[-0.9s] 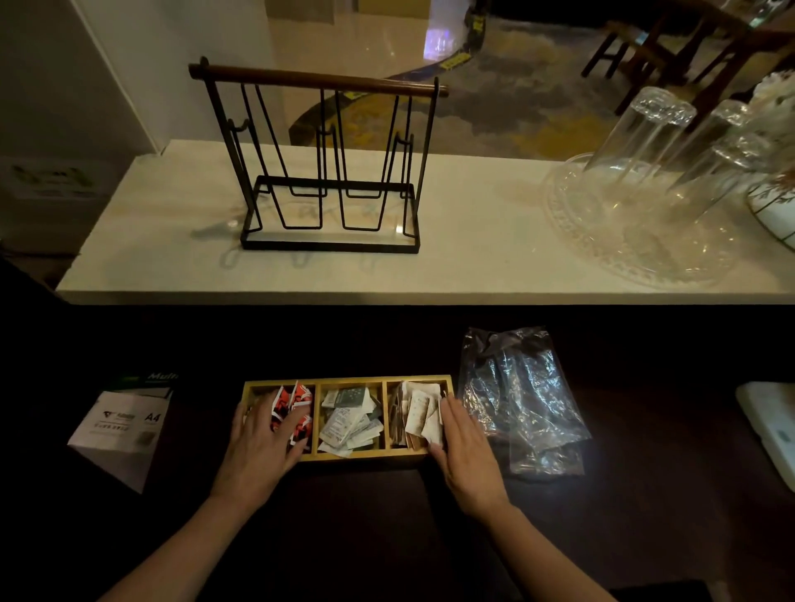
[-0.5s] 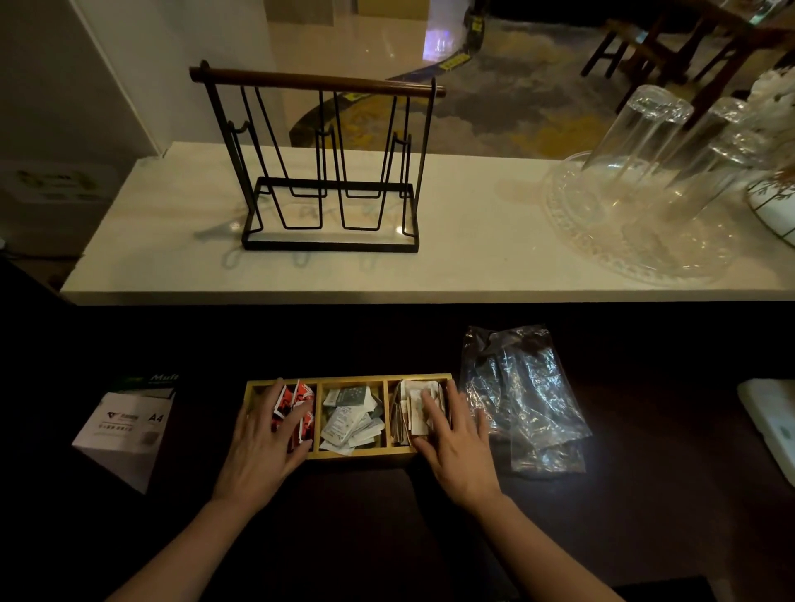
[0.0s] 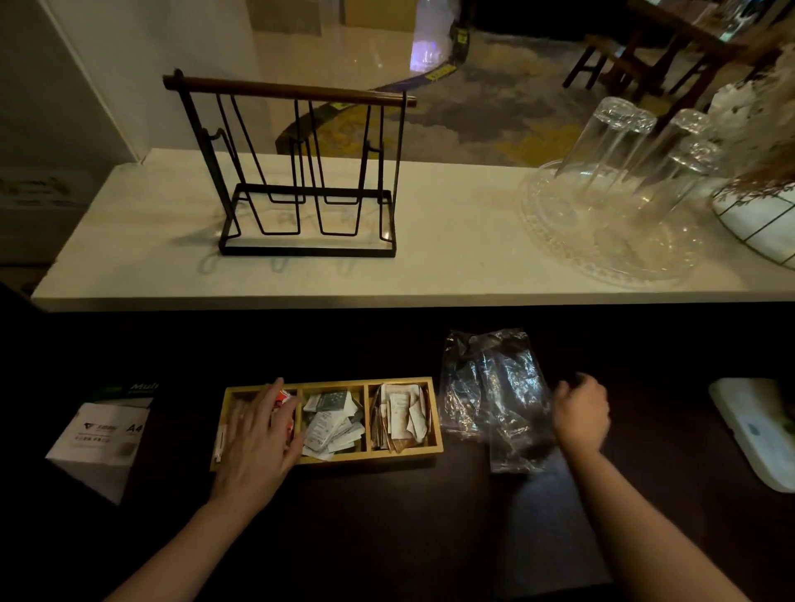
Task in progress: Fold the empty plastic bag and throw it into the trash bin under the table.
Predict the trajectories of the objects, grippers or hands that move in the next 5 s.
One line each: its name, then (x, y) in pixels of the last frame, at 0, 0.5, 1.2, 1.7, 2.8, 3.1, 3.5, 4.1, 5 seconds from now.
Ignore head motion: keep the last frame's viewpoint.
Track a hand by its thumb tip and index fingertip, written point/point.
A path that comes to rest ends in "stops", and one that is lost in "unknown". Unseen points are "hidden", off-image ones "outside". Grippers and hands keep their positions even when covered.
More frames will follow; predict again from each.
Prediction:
clear plastic bags: (497, 397) (480, 395) (475, 390) (429, 426) (367, 426) (376, 441) (360, 436) (356, 464) (355, 524)
left hand: (301, 429)/(292, 407) (385, 464)/(390, 404) (432, 444)/(431, 413) (384, 360)/(388, 355) (290, 356)/(318, 352) (300, 381)/(310, 376) (310, 390)/(332, 376) (334, 415)/(344, 411) (367, 445)/(370, 400)
right hand: (560, 384)/(575, 382) (477, 401)/(501, 406) (479, 396)/(496, 392) (442, 428)/(455, 366) (399, 459)/(403, 413) (413, 470)/(408, 397) (390, 458)/(392, 392) (421, 372)/(421, 387) (340, 399)/(345, 393)

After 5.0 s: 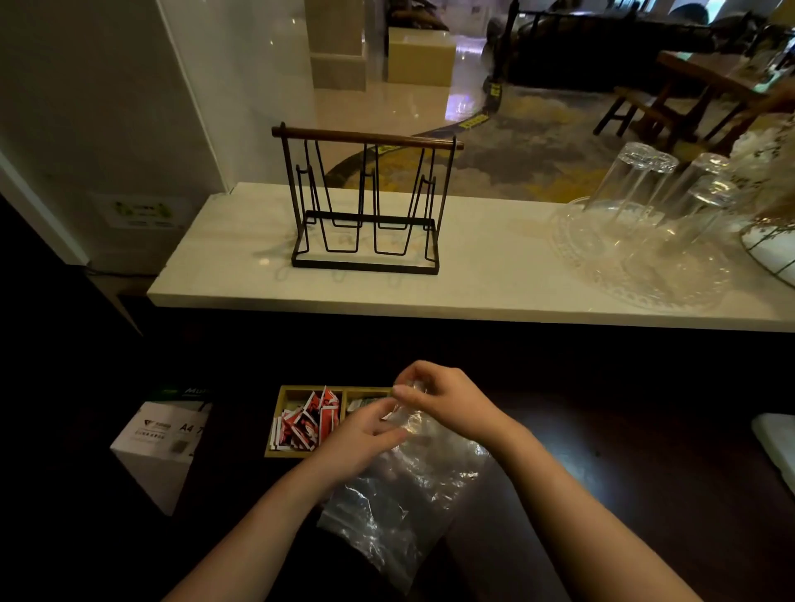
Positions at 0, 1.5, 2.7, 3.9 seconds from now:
clear plastic bags: (404, 490) (423, 434) (595, 479) outside
left hand: (412, 430)/(415, 393) (376, 393)/(400, 398) (552, 471)/(543, 468) (589, 565)/(603, 549)
right hand: (391, 387)/(395, 384) (460, 428)/(467, 438) (568, 501)/(552, 492) outside

